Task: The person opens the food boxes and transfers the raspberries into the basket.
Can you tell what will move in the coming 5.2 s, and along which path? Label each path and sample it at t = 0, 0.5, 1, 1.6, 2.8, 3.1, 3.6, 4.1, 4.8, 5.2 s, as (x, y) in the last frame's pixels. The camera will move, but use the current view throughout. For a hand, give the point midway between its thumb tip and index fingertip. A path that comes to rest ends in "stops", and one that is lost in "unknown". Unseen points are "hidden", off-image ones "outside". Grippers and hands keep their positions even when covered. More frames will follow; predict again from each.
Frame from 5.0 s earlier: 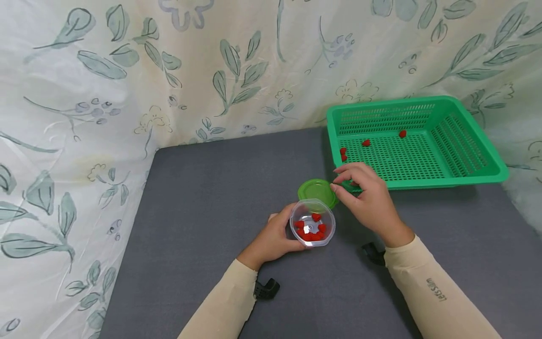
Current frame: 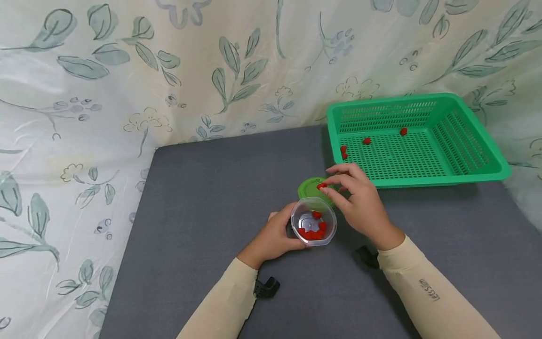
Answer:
red raspberry: (322, 186) (340, 173) (349, 169) stops
red raspberry: (308, 235) (308, 235) (308, 235) (308, 235) (308, 235) (308, 235) (308, 235) (308, 235) (309, 228) (311, 218)
right hand: (326, 190) (343, 177) (352, 172) (354, 170) (328, 192) (318, 204) (310, 219) (311, 233) (312, 228) (314, 223)

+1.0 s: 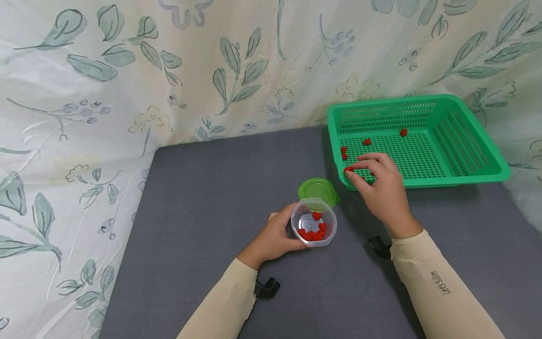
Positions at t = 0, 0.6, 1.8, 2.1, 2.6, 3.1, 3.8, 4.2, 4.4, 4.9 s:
red raspberry: (308, 236) (308, 236) (308, 236) (308, 236) (308, 236) (308, 236) (309, 228) (311, 218) (311, 214) (313, 204)
right hand: (353, 173) (354, 171) (328, 193) (318, 205) (310, 220) (311, 233) (312, 229) (314, 224) (315, 218) (316, 209)

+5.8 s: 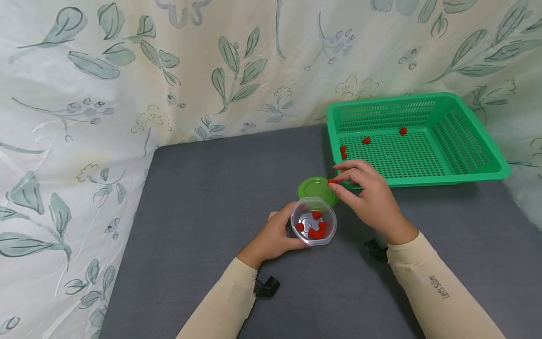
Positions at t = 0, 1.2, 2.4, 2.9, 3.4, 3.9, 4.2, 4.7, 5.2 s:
red raspberry: (333, 181) (354, 178) hidden hidden hidden hidden hidden hidden hidden
red raspberry: (300, 226) (300, 226) (300, 226) (300, 226) (300, 226) (301, 226) (302, 226) (302, 221) (303, 208)
right hand: (335, 187) (360, 169) (329, 190) (310, 214) (304, 224) (306, 229) (306, 229) (305, 225) (305, 214)

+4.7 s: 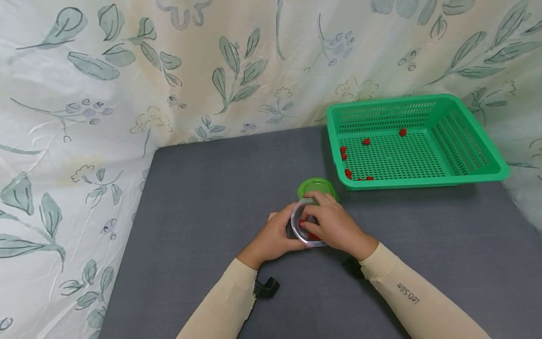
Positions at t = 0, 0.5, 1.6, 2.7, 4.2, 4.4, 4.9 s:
red raspberry: (302, 221) (302, 209) (320, 188) (353, 170) hidden (351, 166) (351, 166)
right hand: (304, 226) (304, 214) (325, 192) (359, 169) (331, 190) (326, 194) (313, 218)

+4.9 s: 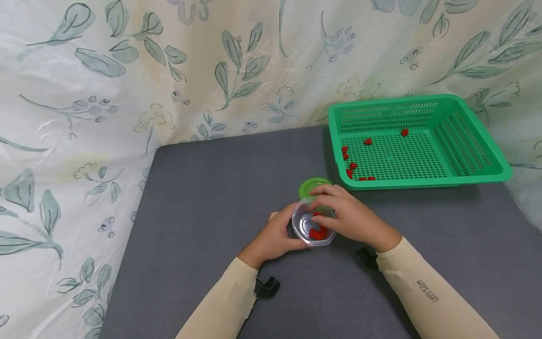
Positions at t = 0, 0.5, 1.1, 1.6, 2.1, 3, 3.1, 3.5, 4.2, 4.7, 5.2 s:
red raspberry: (313, 233) (313, 233) (315, 227) (315, 214) (314, 202) (322, 190) (324, 189) (335, 179) (356, 167) (356, 170) (356, 173)
right hand: (314, 218) (315, 232) (319, 236) (315, 221) (314, 208) (323, 196) (325, 194) (336, 184) (359, 169) (356, 170) (349, 175)

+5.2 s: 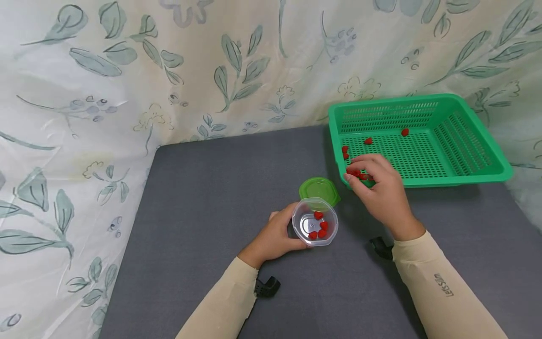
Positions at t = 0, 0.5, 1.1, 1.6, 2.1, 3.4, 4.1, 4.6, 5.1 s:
right hand: (349, 175) (336, 186) (320, 202) (316, 214) (319, 219) (320, 226) stops

